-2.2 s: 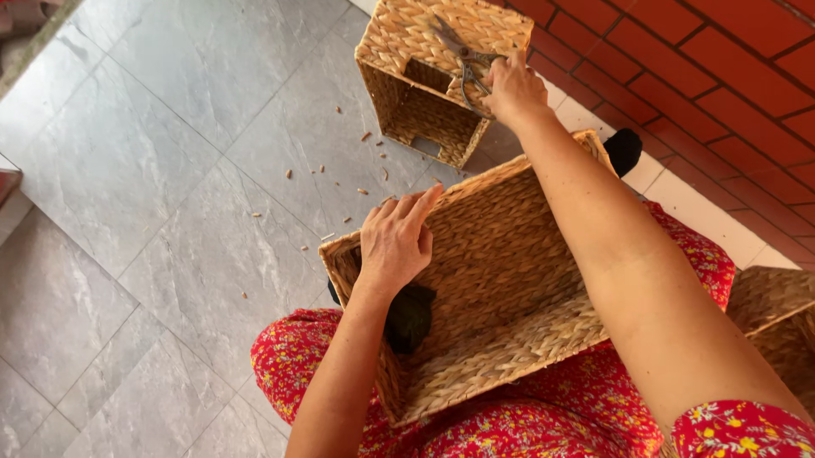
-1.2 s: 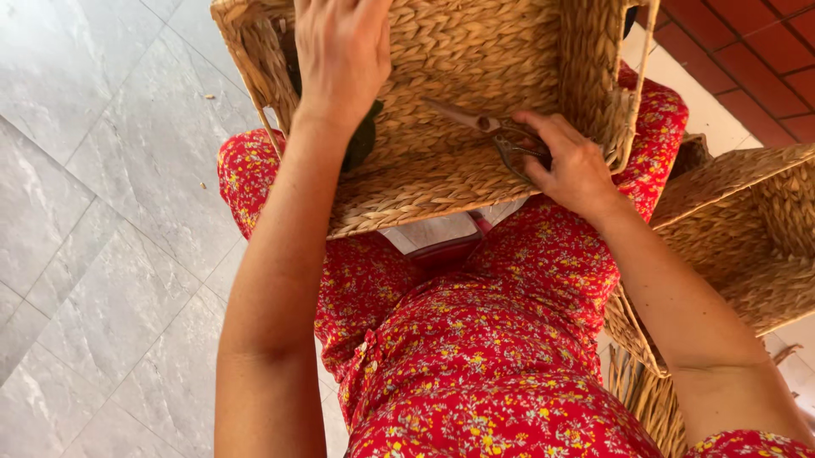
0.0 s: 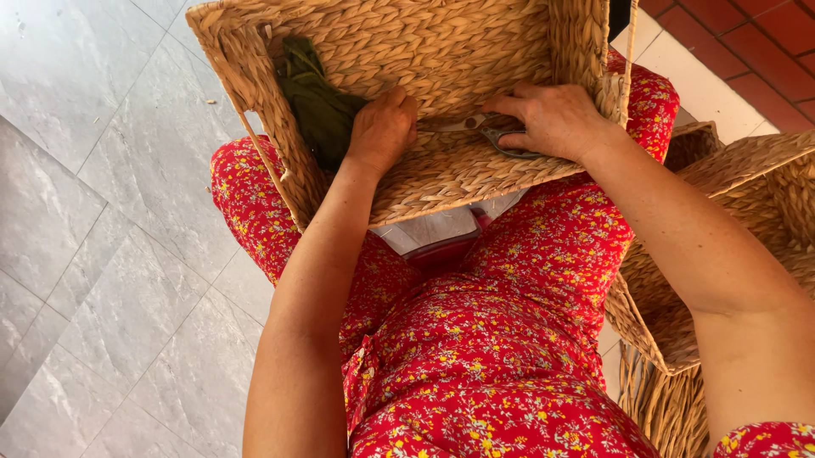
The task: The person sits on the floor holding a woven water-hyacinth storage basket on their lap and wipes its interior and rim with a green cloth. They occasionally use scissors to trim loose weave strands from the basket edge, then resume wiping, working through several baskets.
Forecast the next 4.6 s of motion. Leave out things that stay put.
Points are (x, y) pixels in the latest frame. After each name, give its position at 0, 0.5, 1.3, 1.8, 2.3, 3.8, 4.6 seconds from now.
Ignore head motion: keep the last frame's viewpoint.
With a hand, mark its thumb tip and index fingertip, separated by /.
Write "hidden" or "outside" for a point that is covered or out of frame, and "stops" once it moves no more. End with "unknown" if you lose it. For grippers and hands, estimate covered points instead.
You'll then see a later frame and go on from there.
large woven basket: (420, 87) (426, 83) (454, 86) (485, 124) (487, 121) (483, 78) (480, 73)
metal scissors: (484, 125) (478, 127) (496, 108) outside outside stops
green cloth: (315, 104) (315, 104) (315, 104) (315, 104) (315, 104) outside outside
left hand: (406, 124)/(407, 119) (402, 115)/(401, 105) (298, 105)/(242, 42) (344, 149)/(296, 73) (346, 164)/(297, 87) (327, 122)/(272, 44) (325, 111)/(275, 35)
right hand: (501, 146)/(488, 106) (497, 148)/(481, 112) (519, 136)/(507, 90) outside outside outside (567, 11)/outside

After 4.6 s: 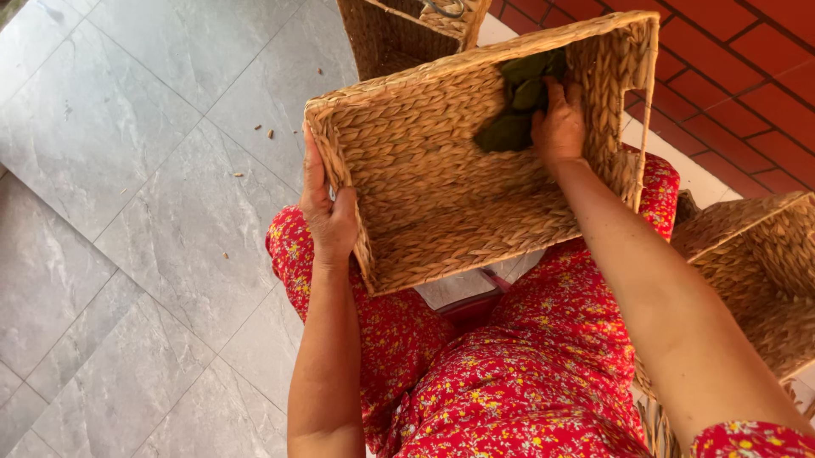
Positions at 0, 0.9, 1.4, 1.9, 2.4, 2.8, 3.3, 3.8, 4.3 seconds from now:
large woven basket: (478, 159) (475, 156) (467, 157) (469, 156) (464, 160) (454, 162) (476, 155) stops
green cloth: (520, 102) (500, 108) (457, 180) (399, 212) (519, 166) (360, 145) (530, 96) (389, 131) (481, 95)
left hand: (344, 189)/(309, 129) (341, 186)/(302, 127) (341, 186)/(298, 127) (337, 186)/(296, 128) (339, 188)/(296, 128) (325, 192)/(283, 131) (345, 189)/(303, 128) stops
right hand: (538, 111)/(549, 73) (503, 142)/(508, 108) (479, 178)/(477, 170) (389, 227)/(388, 225) (543, 166)/(543, 144) (362, 188)/(339, 167) (522, 114)/(531, 75) (407, 148)/(387, 126) (475, 134)/(475, 94)

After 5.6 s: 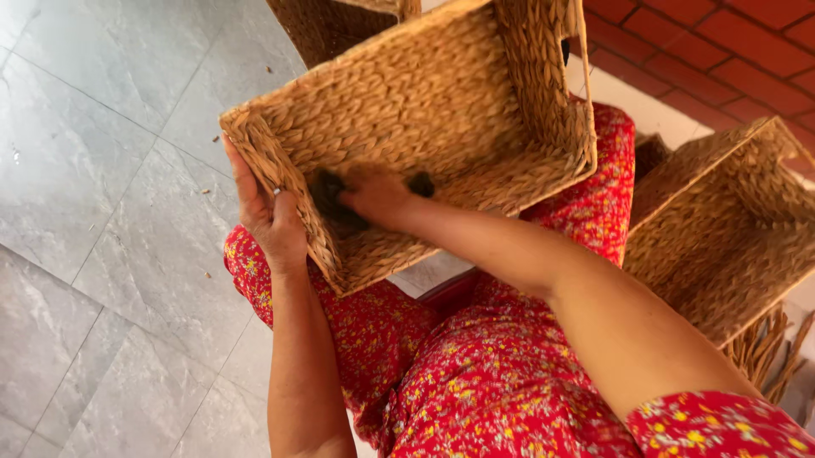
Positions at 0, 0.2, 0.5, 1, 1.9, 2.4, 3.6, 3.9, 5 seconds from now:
green cloth: (350, 197) (454, 125) (426, 110) (415, 98) (407, 87) (392, 129) (374, 195) (476, 141) (468, 122)
left hand: (289, 191)/(227, 137) (293, 191)/(232, 135) (295, 186)/(234, 132) (298, 190)/(238, 132) (295, 192)/(237, 134) (293, 184)/(237, 135) (289, 187)/(231, 136) (298, 188)/(238, 134) (286, 176)/(227, 120)
right hand: (360, 205)/(348, 197) (476, 113)/(477, 114) (422, 139)/(428, 119) (434, 97)/(419, 73) (434, 101)/(401, 73) (388, 173)/(376, 133) (367, 216)/(344, 208) (490, 144)/(470, 135) (494, 111)/(484, 87)

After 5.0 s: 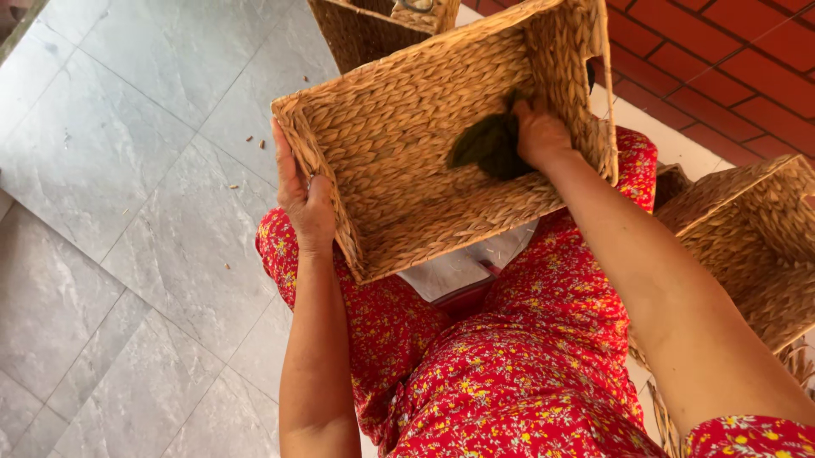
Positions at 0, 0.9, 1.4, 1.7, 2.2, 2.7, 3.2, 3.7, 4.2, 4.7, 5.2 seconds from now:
large woven basket: (446, 140) (450, 131) (460, 128) (435, 125) (389, 148) (398, 147) (393, 148) (388, 147) (389, 134) (424, 141) (449, 152)
green cloth: (494, 142) (546, 152) (547, 159) (534, 158) (503, 206) (484, 202) (491, 201) (482, 199) (481, 187) (543, 172) (544, 138)
left hand: (319, 179)/(273, 122) (333, 223)/(330, 204) (330, 219)/(325, 205) (275, 210)/(296, 207) (216, 220)/(231, 197) (240, 217)/(253, 195) (250, 203)/(269, 183) (241, 207)/(258, 188) (238, 205)/(266, 208) (272, 188)/(283, 185) (307, 207)/(296, 181)
right hand: (520, 134)/(512, 111) (587, 141)/(589, 103) (582, 136)/(577, 103) (573, 135)/(558, 97) (485, 152)/(483, 123) (472, 150)/(471, 126) (468, 139)/(468, 116) (467, 138)/(465, 114) (482, 140)/(485, 114) (556, 124)/(547, 98) (602, 138)/(628, 116)

